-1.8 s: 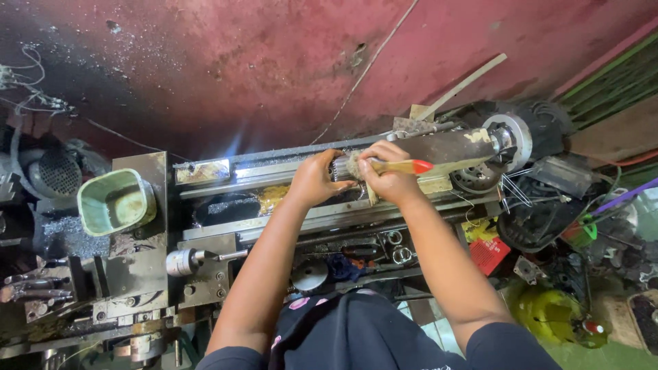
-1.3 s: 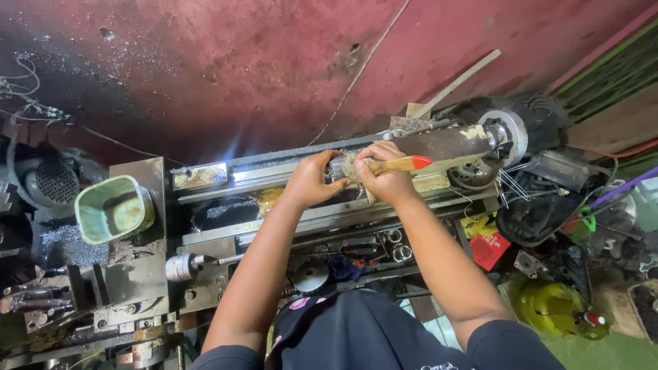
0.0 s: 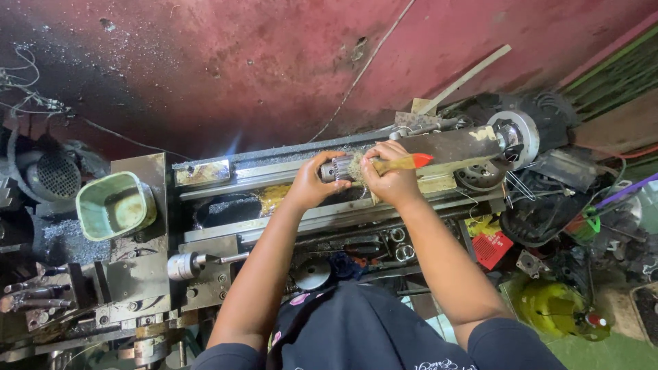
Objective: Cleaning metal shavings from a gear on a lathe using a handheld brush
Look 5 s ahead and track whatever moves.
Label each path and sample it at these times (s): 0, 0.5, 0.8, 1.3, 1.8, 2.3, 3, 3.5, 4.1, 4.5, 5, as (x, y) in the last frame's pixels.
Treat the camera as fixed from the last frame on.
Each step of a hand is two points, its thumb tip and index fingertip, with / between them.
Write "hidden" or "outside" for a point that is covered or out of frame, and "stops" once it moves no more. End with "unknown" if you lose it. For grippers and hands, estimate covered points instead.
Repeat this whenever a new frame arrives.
left hand: (349, 186)/(344, 155) (348, 189)/(346, 154) (340, 193)/(340, 152) (351, 187)/(345, 169) (349, 190)/(338, 169) (352, 189)/(337, 169) (352, 188)/(338, 171) (350, 189)/(336, 171) (350, 191)/(335, 166) stops
right hand: (364, 159)/(366, 160) (358, 165)/(359, 164) (354, 166)/(355, 162) (354, 165)/(354, 162) (350, 166)/(353, 160) (355, 162)/(359, 159) (358, 166)/(359, 159) (355, 167)/(356, 159) (355, 171)/(354, 166) (356, 171)/(357, 165) (357, 165)/(359, 160)

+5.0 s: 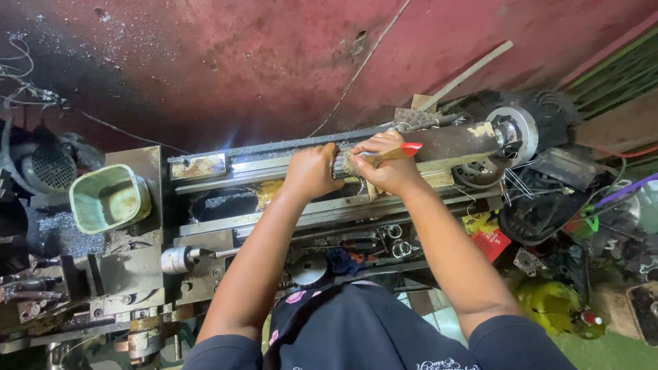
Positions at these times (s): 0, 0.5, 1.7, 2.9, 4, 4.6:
wooden brush with red tip: (383, 156) (390, 155) (398, 148) (386, 167) (388, 164) (387, 161)
right hand: (352, 160)/(354, 156) (353, 156)/(357, 153) (364, 144)/(363, 139) (363, 163)/(367, 149) (359, 163)/(366, 155) (360, 154)/(366, 155)

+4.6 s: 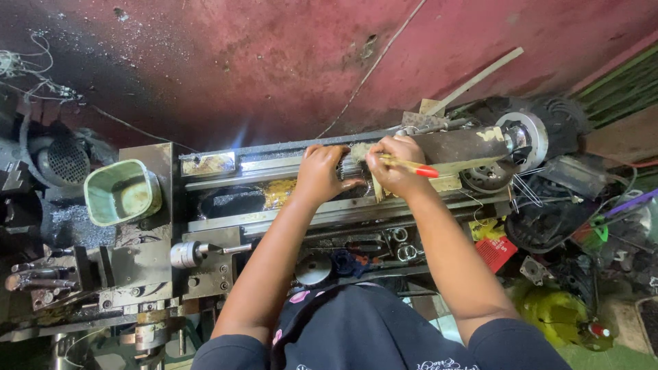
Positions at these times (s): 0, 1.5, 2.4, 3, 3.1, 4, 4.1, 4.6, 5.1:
right hand: (368, 155)/(375, 156) (370, 158)/(381, 166) (364, 169)/(379, 175) (363, 166)/(370, 167) (363, 168)/(372, 169) (370, 161)/(372, 163) (366, 158)/(370, 155) (374, 158)/(382, 167) (366, 165)/(371, 161)

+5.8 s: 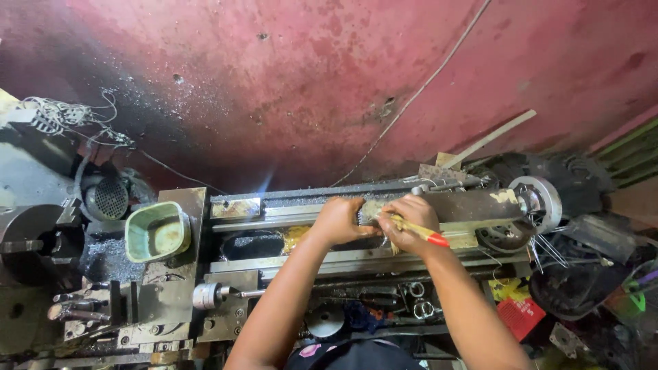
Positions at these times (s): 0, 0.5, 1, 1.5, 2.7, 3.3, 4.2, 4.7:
right hand: (379, 222)/(385, 214) (382, 217)/(388, 215) (380, 218)/(387, 215) (383, 218)/(387, 216) (385, 223)/(394, 225) (385, 216)/(391, 219) (381, 219)/(388, 218) (381, 217)/(384, 213)

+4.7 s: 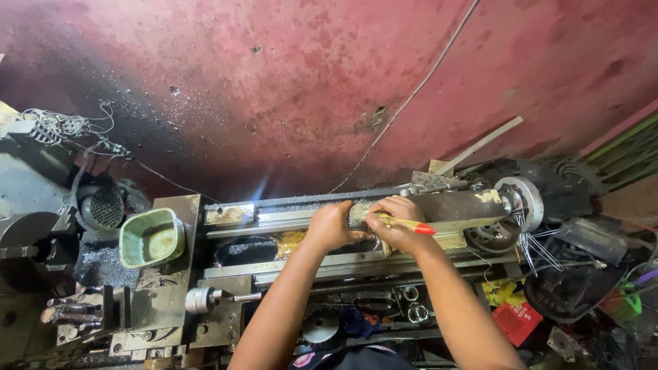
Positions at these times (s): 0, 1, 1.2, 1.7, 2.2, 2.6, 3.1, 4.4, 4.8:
right hand: (368, 219)/(372, 215) (372, 217)/(375, 213) (369, 225)/(375, 221) (368, 237)/(374, 230) (369, 227)/(373, 219) (363, 229)/(364, 219) (364, 227)/(366, 219) (370, 218)/(377, 214) (373, 218)/(382, 223)

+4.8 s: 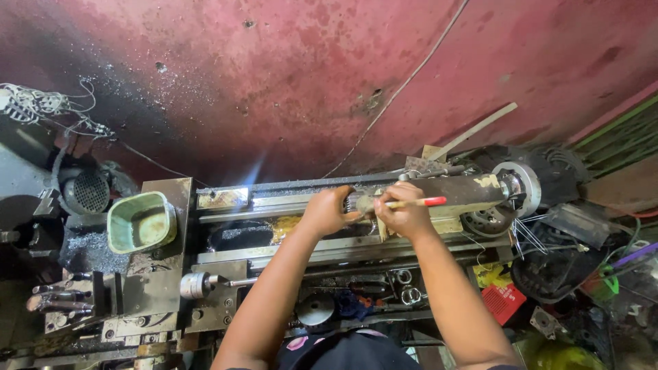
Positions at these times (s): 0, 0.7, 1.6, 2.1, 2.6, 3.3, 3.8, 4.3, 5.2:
right hand: (374, 201)/(382, 206) (384, 187)/(379, 186) (382, 191)/(380, 189) (380, 190)/(379, 188) (381, 190)/(378, 189) (378, 194)/(380, 197) (376, 191)/(380, 195) (377, 188)/(379, 193) (378, 186)/(379, 189)

